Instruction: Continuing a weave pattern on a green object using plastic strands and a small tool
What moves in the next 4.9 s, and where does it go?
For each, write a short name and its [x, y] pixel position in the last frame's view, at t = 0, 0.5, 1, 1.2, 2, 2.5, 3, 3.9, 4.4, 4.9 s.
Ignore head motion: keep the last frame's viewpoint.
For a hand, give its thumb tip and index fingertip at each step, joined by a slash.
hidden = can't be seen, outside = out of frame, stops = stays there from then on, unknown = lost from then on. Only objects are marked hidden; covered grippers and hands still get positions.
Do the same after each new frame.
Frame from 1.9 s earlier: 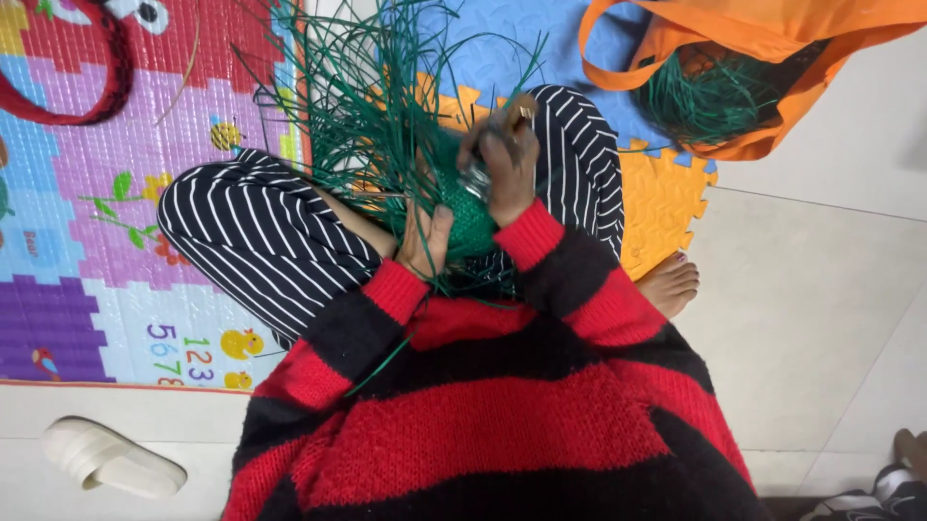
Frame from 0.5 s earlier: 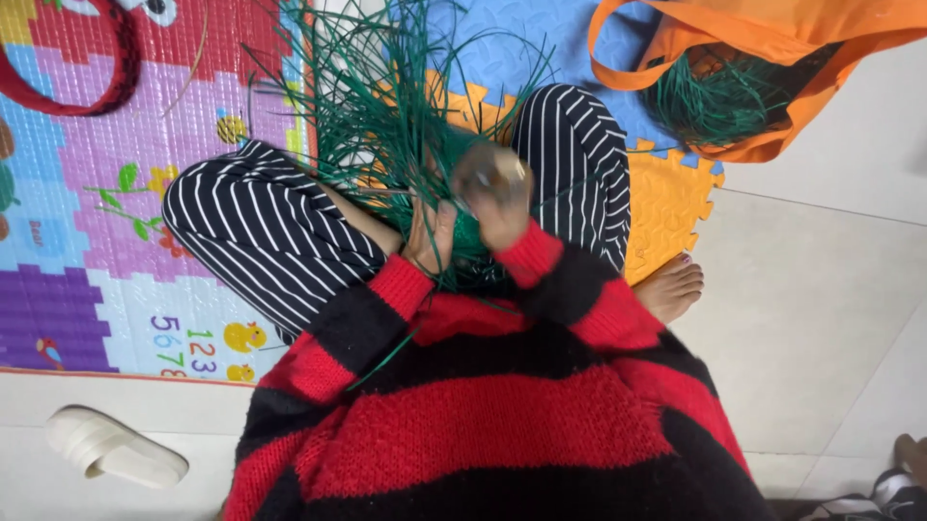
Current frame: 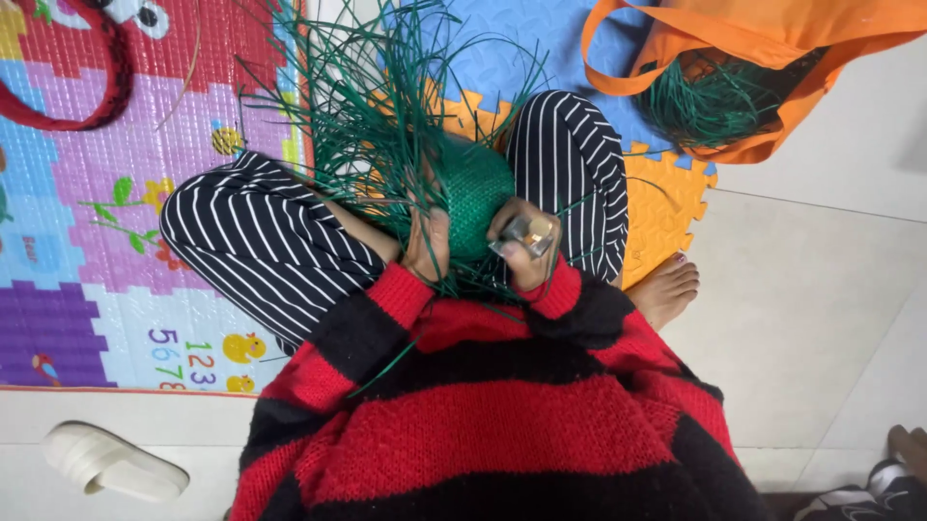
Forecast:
green woven basket with loose strands: [458, 195] [454, 186] [455, 195] [455, 195] [455, 195] [455, 195] [444, 176] [586, 153] [568, 180] [508, 200]
small glass bottle with gold cap: [521, 236] [494, 227] [600, 211] [575, 249] [650, 188] [651, 194] [652, 203] stops
left hand: [444, 202]/[435, 166] [458, 191]/[433, 164] [454, 281]/[425, 191] [394, 256]/[404, 233] [455, 303]/[477, 278] [463, 285]/[469, 262] [459, 229]/[457, 224] [478, 238]/[476, 216] [538, 289]/[491, 258] [456, 281]/[448, 214]
right hand: [496, 247]/[491, 238] [468, 246]/[460, 223] [597, 181]/[584, 199] [560, 222]/[552, 237] [627, 200]/[652, 191] [604, 145]/[604, 133] [442, 101]/[451, 91] [567, 118]/[563, 68] [527, 118]/[519, 92] [555, 158]/[545, 149]

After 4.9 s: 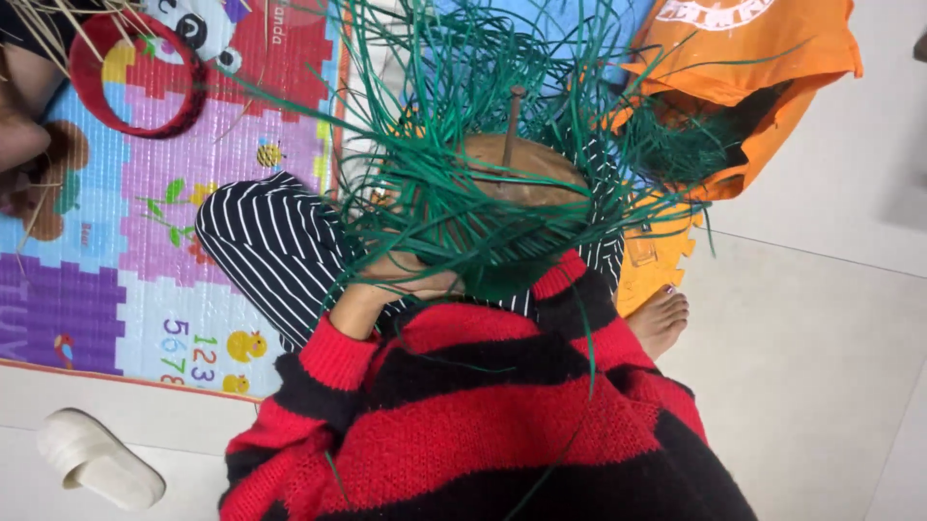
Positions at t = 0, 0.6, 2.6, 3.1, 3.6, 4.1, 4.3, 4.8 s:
green woven basket with loose strands: [504, 214] [467, 203] [354, 269] [372, 278] [425, 214] [450, 207] stops
left hand: [455, 282]/[453, 224] [509, 216]/[418, 89] [417, 219]/[417, 209] [357, 232]/[364, 215] [434, 205]/[406, 117] [446, 198]/[450, 141] [452, 205]/[454, 147] [441, 177]/[443, 159]
right hand: [553, 202]/[545, 195] [492, 186]/[486, 187] [379, 316]/[407, 202] [436, 250]/[427, 228] [488, 245]/[484, 197] [472, 225]/[503, 173] [473, 223]/[499, 170] [501, 168]/[507, 161]

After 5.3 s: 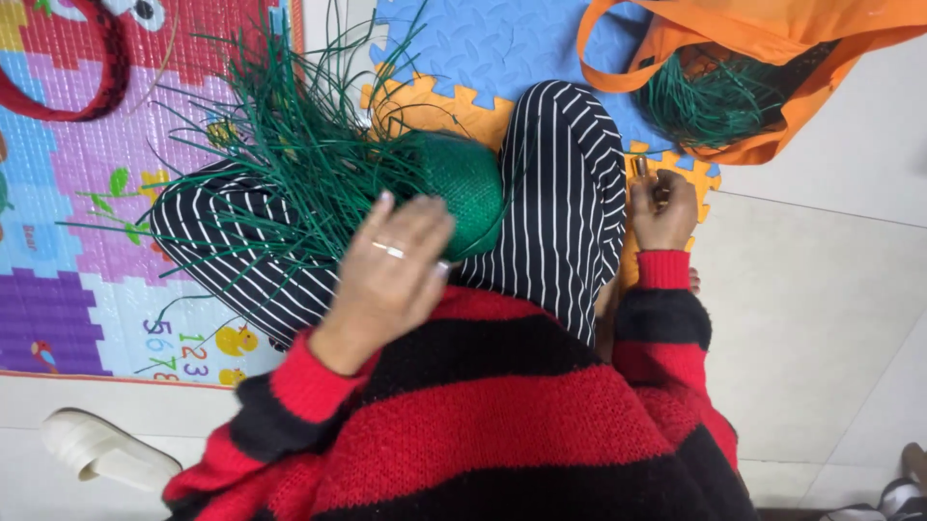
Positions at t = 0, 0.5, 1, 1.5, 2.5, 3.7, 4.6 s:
green woven basket with loose strands: [437, 192] [437, 202] [437, 196] [441, 182] [441, 185] [426, 208] [425, 209]
small glass bottle with gold cap: [649, 194] [664, 196] [541, 220] [543, 216] [485, 253] [502, 224] [443, 101]
left hand: [441, 251]/[449, 208] [436, 180]/[452, 156] [445, 195]/[470, 198] [449, 201]/[471, 201] [447, 189]/[454, 160] [404, 151]/[440, 147] [408, 151]/[428, 132]
right hand: [636, 189]/[657, 174] [661, 185]/[675, 170] [515, 227]/[516, 202] [510, 229]/[514, 202] [486, 258]/[475, 208] [467, 224]/[473, 212] [433, 78]/[427, 92]

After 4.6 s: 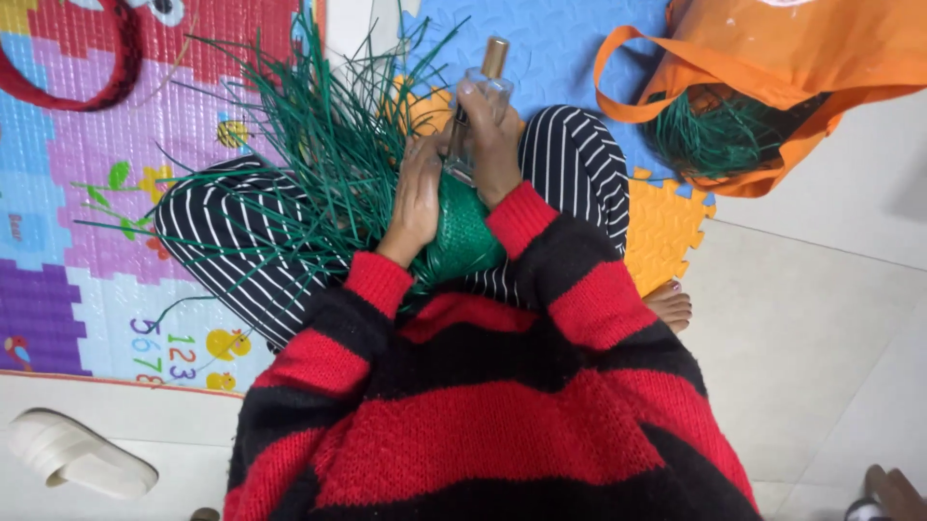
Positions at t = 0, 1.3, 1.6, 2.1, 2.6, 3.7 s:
small glass bottle with gold cap: [477, 120] [521, 222] [480, 139] [487, 198] [497, 248] [491, 106]
left hand: [435, 165]/[453, 148] [436, 156]/[459, 153] [437, 162]/[455, 155] [439, 150]/[461, 150] [434, 150]/[455, 149] [469, 211]/[447, 159]
right hand: [470, 99]/[460, 111] [501, 211]/[496, 203] [469, 130]/[462, 138] [464, 208]/[461, 203] [469, 253]/[466, 232] [474, 85]/[470, 102]

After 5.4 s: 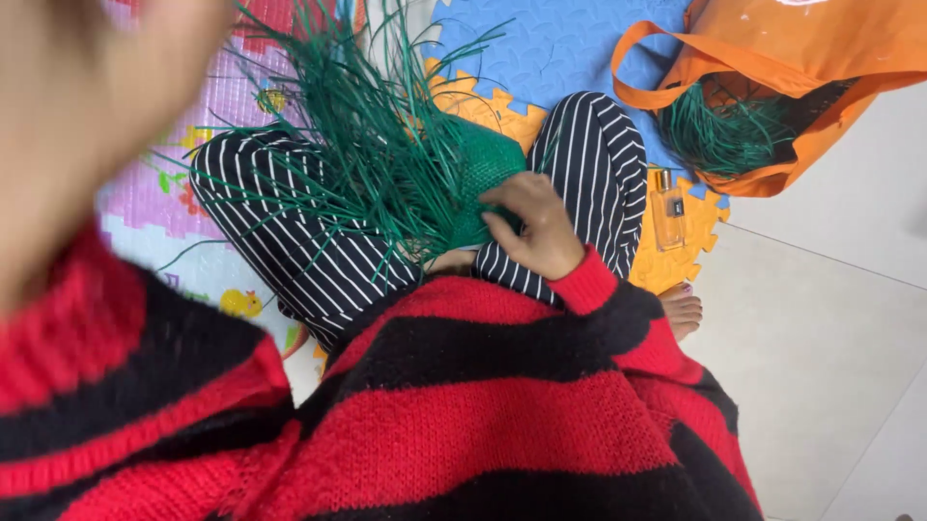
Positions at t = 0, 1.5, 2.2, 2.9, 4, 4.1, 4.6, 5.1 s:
left hand: [209, 33]/outside [337, 209]/[332, 212] [438, 220]/[442, 206] [453, 216]/[453, 210] [451, 217]/[449, 207] [454, 218]/[452, 209] [453, 211]/[449, 211] [456, 210]/[447, 206]
right hand: [488, 211]/[480, 197] [442, 212]/[442, 200] [469, 208]/[463, 196] [450, 218]/[462, 203] [473, 205]/[468, 203] [471, 206]/[471, 207] [472, 205]/[480, 212] [564, 175]/[568, 164]

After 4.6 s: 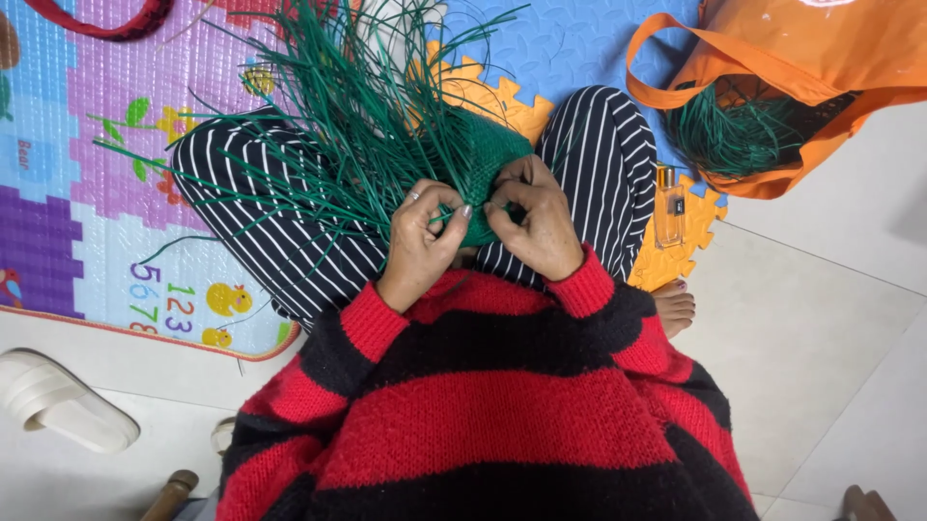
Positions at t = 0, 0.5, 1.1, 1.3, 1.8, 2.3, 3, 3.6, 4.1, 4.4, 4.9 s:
green woven basket with loose strands: [463, 174] [468, 177] [472, 172] [476, 172] stops
left hand: [467, 208]/[462, 208] [470, 207]/[461, 202] [471, 210]/[469, 205] [471, 211]/[468, 207] [481, 218]/[472, 202] [482, 206]/[477, 205] [464, 191]/[468, 193] [481, 209]/[466, 190] [481, 208]/[484, 202] [476, 198]/[482, 197] [489, 205]/[481, 204]
right hand: [487, 203]/[495, 210] [582, 173]/[587, 161] [479, 204]/[479, 199] [481, 197]/[484, 200] [494, 193]/[485, 191] [497, 198]/[502, 203] [496, 195]/[507, 202] [681, 143]/[692, 142] [490, 212]/[490, 202] [506, 194]/[476, 183] [495, 199]/[503, 199]

